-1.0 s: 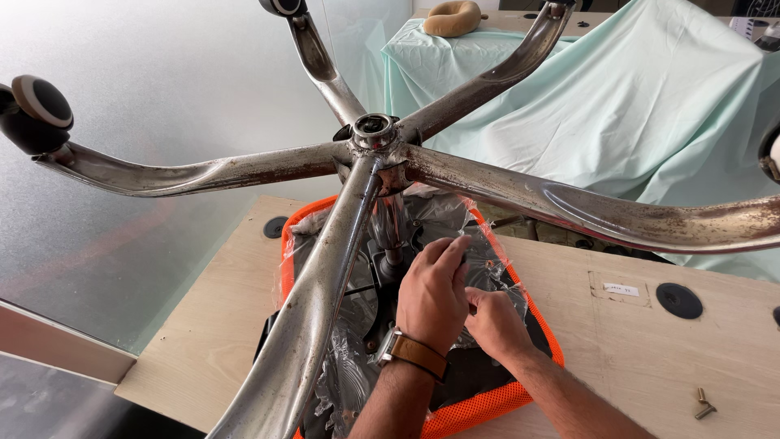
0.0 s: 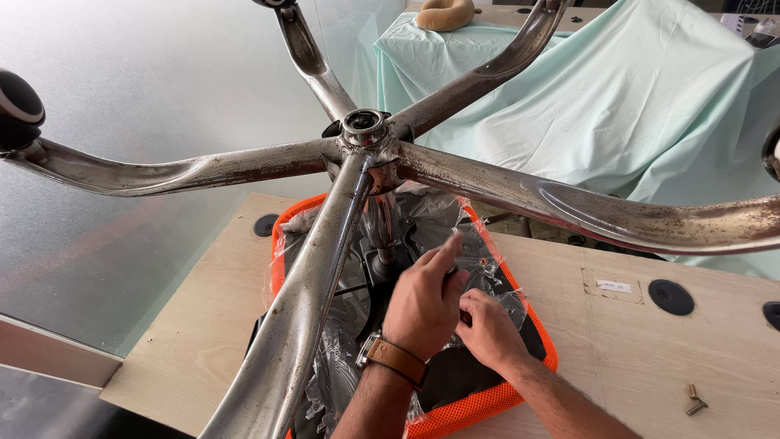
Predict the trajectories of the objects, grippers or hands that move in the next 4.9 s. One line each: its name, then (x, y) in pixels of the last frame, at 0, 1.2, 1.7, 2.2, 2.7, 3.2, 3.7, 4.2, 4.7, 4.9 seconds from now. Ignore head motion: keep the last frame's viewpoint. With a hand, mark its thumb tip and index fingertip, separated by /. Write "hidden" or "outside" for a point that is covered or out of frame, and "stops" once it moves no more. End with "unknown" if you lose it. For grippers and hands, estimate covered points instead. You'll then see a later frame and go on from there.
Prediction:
screwdriver with black and silver handle: (453, 271) (447, 251) (453, 277) (451, 257) (463, 265) (454, 254) (447, 271) (439, 275) (443, 275) (454, 273)
left hand: (465, 269)/(459, 237) (453, 259)/(441, 224) (469, 282)/(457, 219) (461, 253)/(452, 246) (479, 259)/(469, 247) (467, 249)/(456, 241) (481, 276)/(438, 221) (460, 264)/(435, 262) (464, 263)/(439, 270) (488, 273)/(490, 254)
right hand: (454, 320)/(457, 318) (451, 293)/(444, 273) (449, 306)/(451, 309) (449, 318)/(449, 312) (451, 319)/(450, 310) (449, 324)/(452, 308) (457, 319)/(456, 311) (447, 326)/(452, 311) (450, 327)/(454, 319) (454, 321)/(453, 299)

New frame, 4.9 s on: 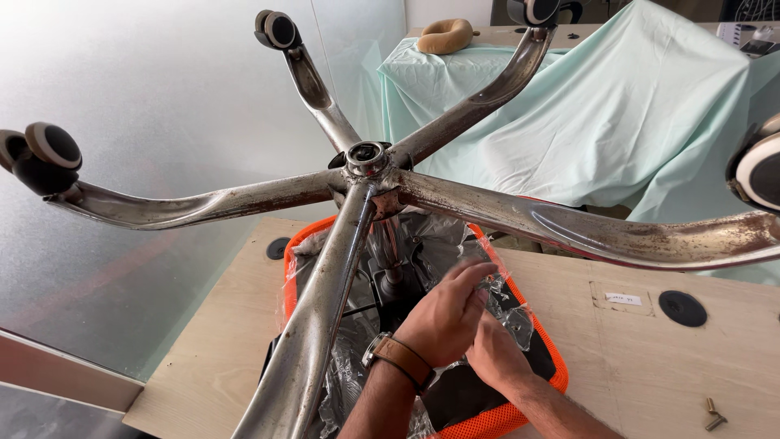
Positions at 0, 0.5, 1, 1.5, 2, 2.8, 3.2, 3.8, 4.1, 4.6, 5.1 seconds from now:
screwdriver with black and silver handle: (458, 285) (479, 280) (468, 290) (462, 274) (458, 295) (453, 293) (457, 286) (452, 299) (461, 284) (450, 305) (472, 284)
left hand: (489, 285)/(490, 266) (488, 283)/(490, 270) (486, 290)/(484, 253) (475, 273)/(466, 252) (493, 277)/(468, 245) (480, 290)/(440, 268) (478, 282)/(455, 256) (492, 290)/(475, 262) (488, 282)/(468, 266) (469, 282)/(454, 263) (495, 292)/(479, 272)

